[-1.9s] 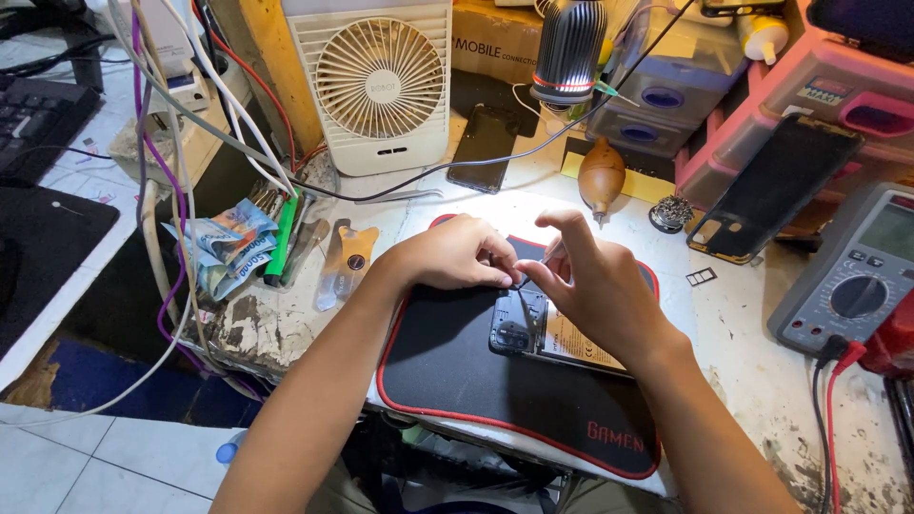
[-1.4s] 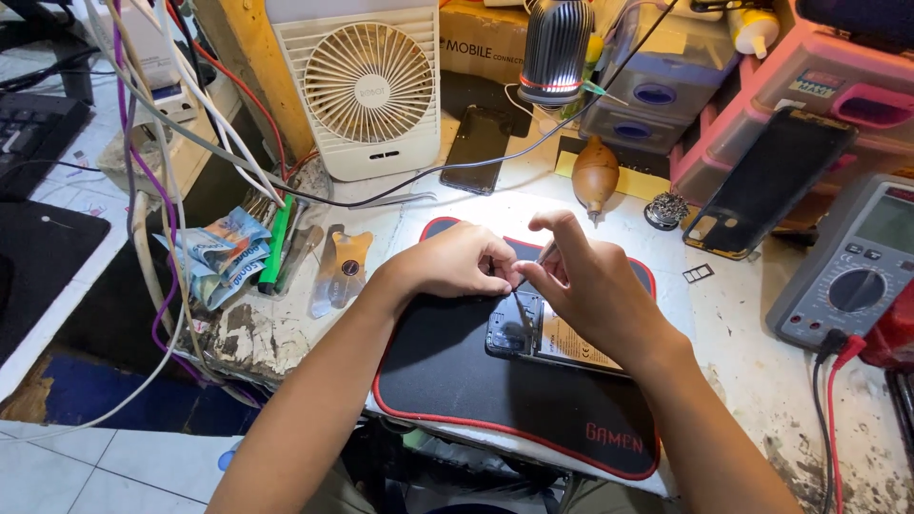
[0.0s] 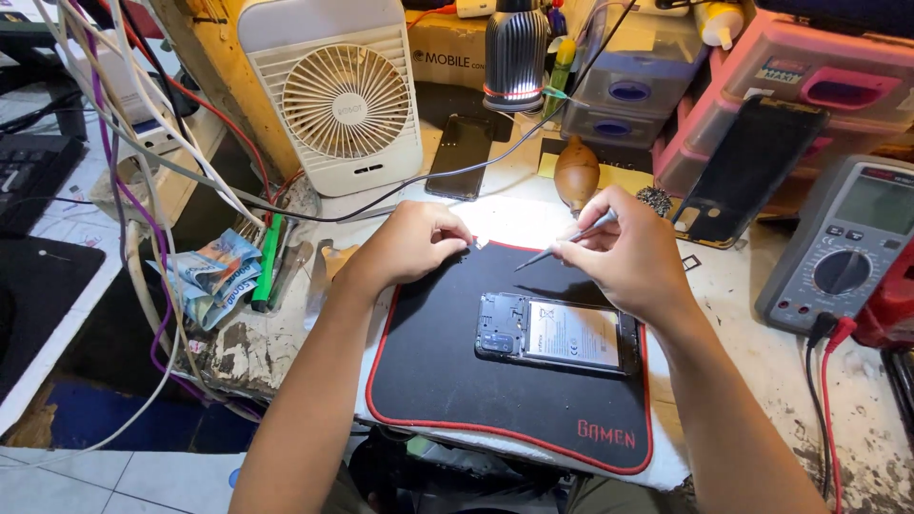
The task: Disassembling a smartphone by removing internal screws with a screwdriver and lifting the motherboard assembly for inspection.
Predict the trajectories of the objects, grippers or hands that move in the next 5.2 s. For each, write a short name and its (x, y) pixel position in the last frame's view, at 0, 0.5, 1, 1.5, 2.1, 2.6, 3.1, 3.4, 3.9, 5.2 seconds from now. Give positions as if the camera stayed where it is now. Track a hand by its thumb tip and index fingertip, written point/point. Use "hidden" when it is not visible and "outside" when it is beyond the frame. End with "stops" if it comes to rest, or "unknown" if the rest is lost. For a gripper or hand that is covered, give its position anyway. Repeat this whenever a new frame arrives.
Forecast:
slim gray precision screwdriver: (566, 243) (580, 272) hidden hidden hidden hidden hidden hidden hidden (551, 276)
black plastic motherboard cover: (501, 326) (501, 326) (501, 326) (501, 326) (500, 328) (499, 326) (499, 325) (498, 326) (496, 323) (476, 315)
left hand: (462, 242)/(471, 243) (470, 245)/(477, 244) (481, 282)/(489, 280) (483, 293)/(495, 284) (486, 295)/(505, 284) (486, 297)/(505, 286) (486, 297)/(503, 288) (485, 298)/(503, 289) (483, 297)/(507, 290) (496, 255)/(494, 291)
right hand: (557, 249)/(578, 223) (594, 270)/(587, 262) (528, 274)/(514, 257) (542, 243)/(532, 228) (548, 241)/(533, 227) (555, 238)/(538, 224) (552, 239)/(535, 222) (556, 239)/(541, 223) (547, 243)/(531, 229) (515, 273)/(510, 261)

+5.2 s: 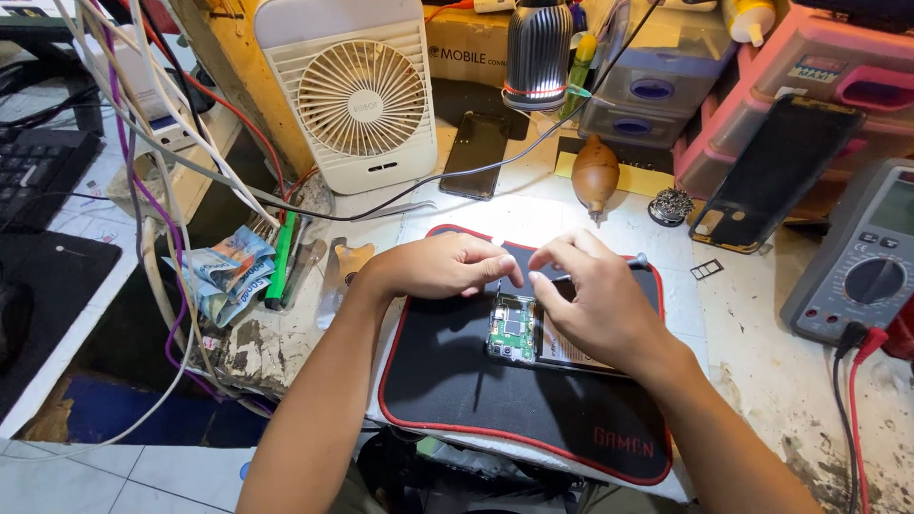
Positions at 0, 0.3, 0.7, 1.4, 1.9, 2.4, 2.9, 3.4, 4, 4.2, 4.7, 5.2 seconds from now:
opened smartphone with exposed battery: (560, 340) (560, 340) (560, 340) (560, 340) (560, 340) (560, 340) (560, 340) (560, 340) (560, 333) (560, 341) (568, 300) (540, 284)
black plastic motherboard cover: (491, 317) (474, 319) (477, 312) (502, 249) (491, 215) (472, 187) (478, 197) (464, 208) stops
left hand: (513, 256)/(510, 293) (503, 278)/(500, 297) (485, 273)/(507, 271) (489, 231)/(496, 215) (470, 204)/(476, 192) (444, 190)/(449, 180) (460, 204)/(463, 196) (441, 220)/(451, 216) (451, 212)/(456, 217) (458, 212)/(463, 218) (480, 204)/(489, 226) (539, 276)/(535, 270)
right hand: (532, 274)/(527, 263) (552, 297)/(547, 272) (561, 289)/(554, 261) (561, 286)/(557, 260) (561, 289)/(558, 264) (559, 293)/(558, 268) (557, 294)/(558, 270) (557, 298)/(557, 271) (552, 373)/(547, 286) (550, 385)/(555, 294) (562, 278)/(557, 274) (539, 278)/(526, 237)

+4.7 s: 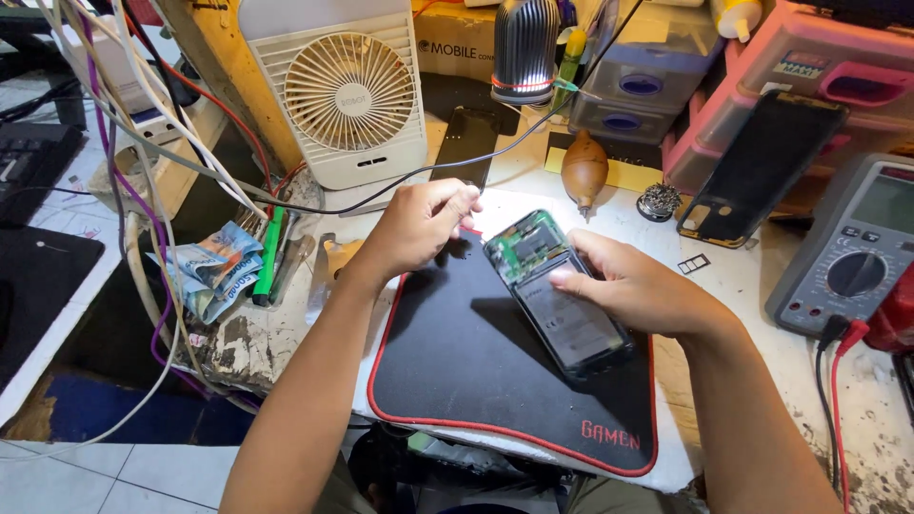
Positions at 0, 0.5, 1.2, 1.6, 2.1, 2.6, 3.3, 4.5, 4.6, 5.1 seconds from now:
opened smartphone with exposed battery: (557, 296) (529, 281) stops
left hand: (469, 201)/(479, 223) (528, 272)/(524, 267) (530, 279)/(511, 279) (526, 277)/(507, 279) (524, 278)/(504, 280) (524, 278)/(500, 280) (518, 279)/(493, 280) stops
right hand: (551, 275)/(547, 271) (528, 274)/(515, 234) (522, 295)/(527, 250) (536, 301)/(550, 264) (541, 303)/(557, 267) (553, 266)/(551, 266) (541, 273)/(539, 270) (541, 273)/(532, 265) (540, 273)/(550, 231) (535, 277)/(523, 249)

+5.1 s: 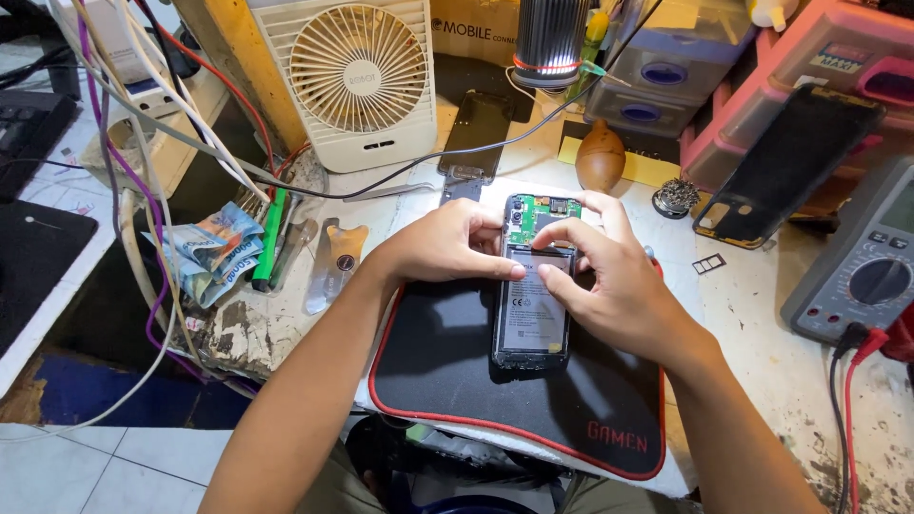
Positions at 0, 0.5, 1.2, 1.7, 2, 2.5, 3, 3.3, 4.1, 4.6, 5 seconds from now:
left hand: (525, 273)/(502, 271) (528, 277)/(511, 274) (531, 277)/(513, 274) (530, 277)/(512, 275) (527, 277)/(511, 273) (534, 277)/(517, 274) (537, 271)/(519, 272) (523, 247)/(530, 231) (525, 244)/(518, 224) (508, 245)/(531, 224) (508, 245)/(531, 223)
right hand: (546, 272)/(535, 242) (546, 265)/(536, 241) (550, 263)/(535, 240) (554, 265)/(535, 242) (561, 262)/(541, 249) (590, 266)/(565, 222) (583, 260)/(577, 191) (579, 254)/(575, 187) (568, 249)/(569, 188) (593, 252)/(583, 239) (597, 255)/(576, 247)

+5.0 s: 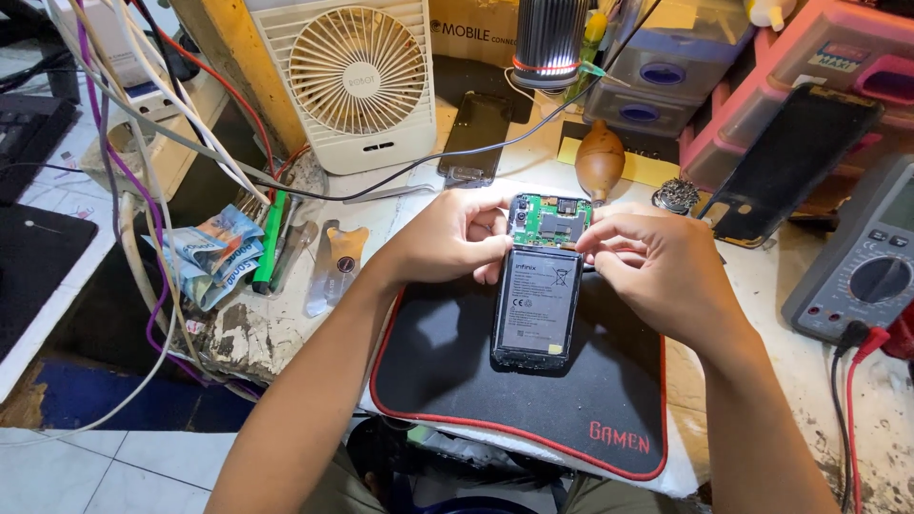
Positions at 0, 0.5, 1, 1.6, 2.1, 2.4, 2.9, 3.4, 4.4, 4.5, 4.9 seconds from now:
right hand: (598, 255)/(576, 247) (592, 253)/(571, 243) (573, 250)/(566, 243) (568, 249)/(569, 242) (575, 243)/(571, 243) (583, 240)/(578, 236) (569, 248)/(568, 238) stops

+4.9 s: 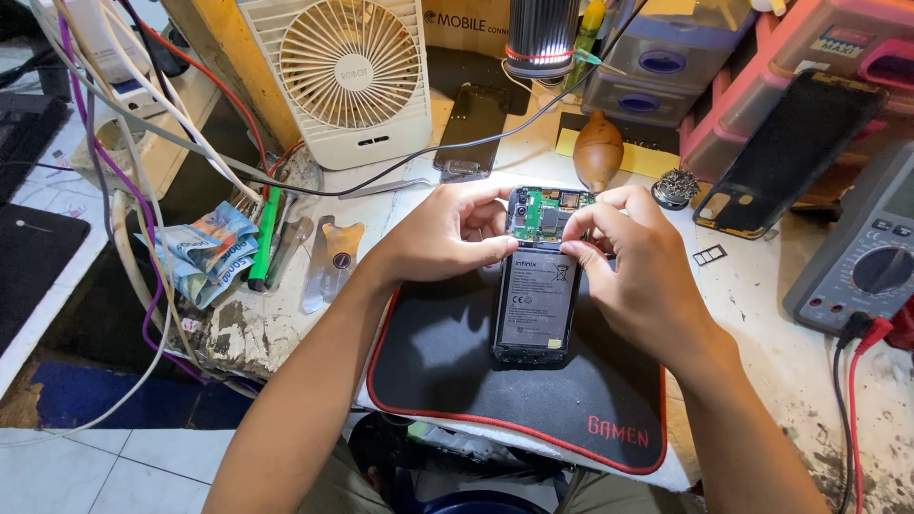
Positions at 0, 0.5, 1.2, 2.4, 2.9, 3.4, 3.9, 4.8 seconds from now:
opened smartphone with exposed battery: (540, 276) (538, 274) (534, 274) (525, 335) stops
slim gray precision screwdriver: hidden hidden hidden (590, 263) (554, 256) (560, 243) (501, 303) (471, 311)
left hand: (510, 247)/(530, 201) (505, 242)/(525, 199) (511, 246)/(515, 223) (500, 210)/(508, 231) (516, 247)/(524, 238) (514, 277)/(516, 272) (480, 200)/(478, 210) (482, 202)/(461, 220)
right hand: (571, 240)/(567, 238) (571, 259)/(567, 256) (556, 277)/(574, 208) (595, 261)/(578, 242) (569, 258)/(554, 254) (520, 262)/(562, 224) (479, 311)/(494, 269) (455, 335)/(458, 299)

